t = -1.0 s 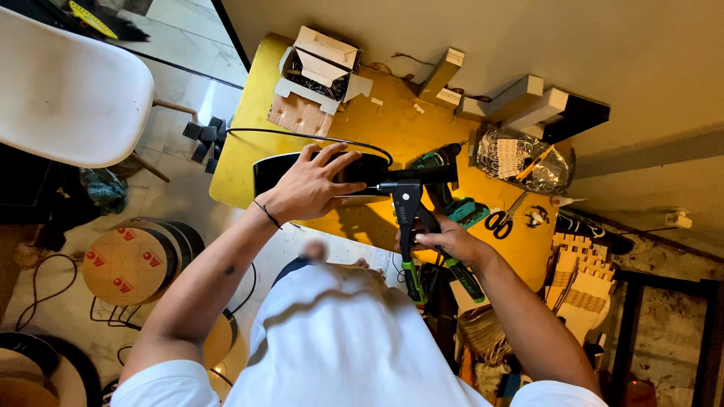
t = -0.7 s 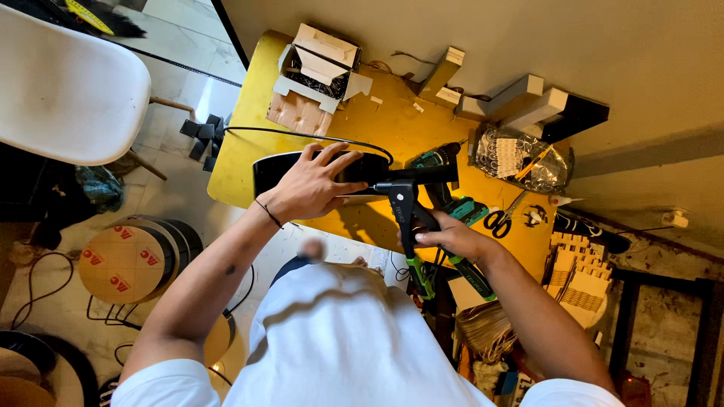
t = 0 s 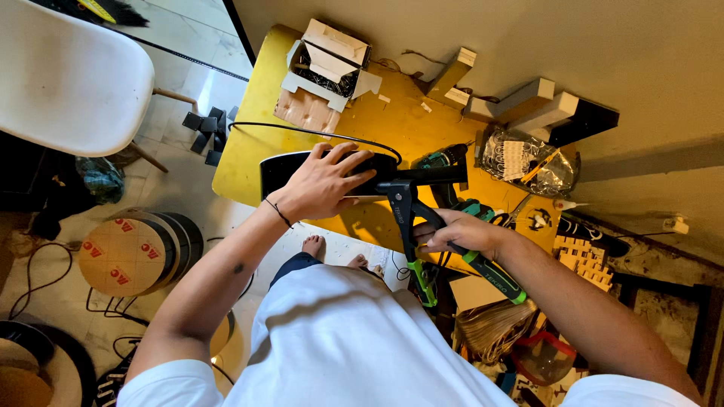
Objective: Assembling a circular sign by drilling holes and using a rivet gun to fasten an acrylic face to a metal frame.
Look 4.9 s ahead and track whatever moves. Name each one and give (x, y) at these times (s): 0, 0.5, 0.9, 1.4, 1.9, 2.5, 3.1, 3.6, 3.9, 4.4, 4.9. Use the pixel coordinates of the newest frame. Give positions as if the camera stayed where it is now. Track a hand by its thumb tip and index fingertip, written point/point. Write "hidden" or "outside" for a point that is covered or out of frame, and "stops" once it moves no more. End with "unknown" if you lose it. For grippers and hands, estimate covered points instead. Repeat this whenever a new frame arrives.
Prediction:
black and green rivet gun: (425, 228) (415, 239) (411, 239) (426, 228) (417, 238) (419, 235) (420, 232) (418, 236) stops
right hand: (428, 245)/(408, 220) (397, 250)/(397, 230) (388, 237)/(395, 242) (416, 234)/(412, 225) (397, 240)/(400, 229) (423, 232)/(429, 219) (416, 241)/(404, 233) (397, 243)/(400, 233) (395, 240)/(398, 229) stops

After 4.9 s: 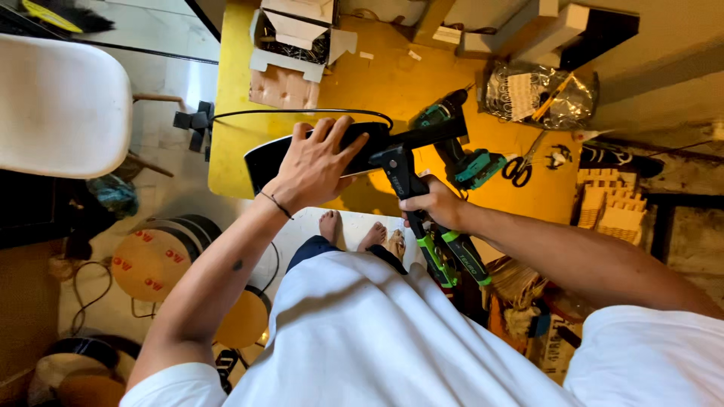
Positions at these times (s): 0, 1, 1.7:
round black sign with mounting arm: (328, 154) (337, 158) (274, 190)
black and green rivet gun: (422, 207) (510, 195) (484, 190)
left hand: (351, 181)/(365, 139) (347, 182)/(362, 133) (297, 207)/(245, 173)
right hand: (398, 208)/(399, 201) (507, 182)/(533, 179) (534, 147)/(557, 161)

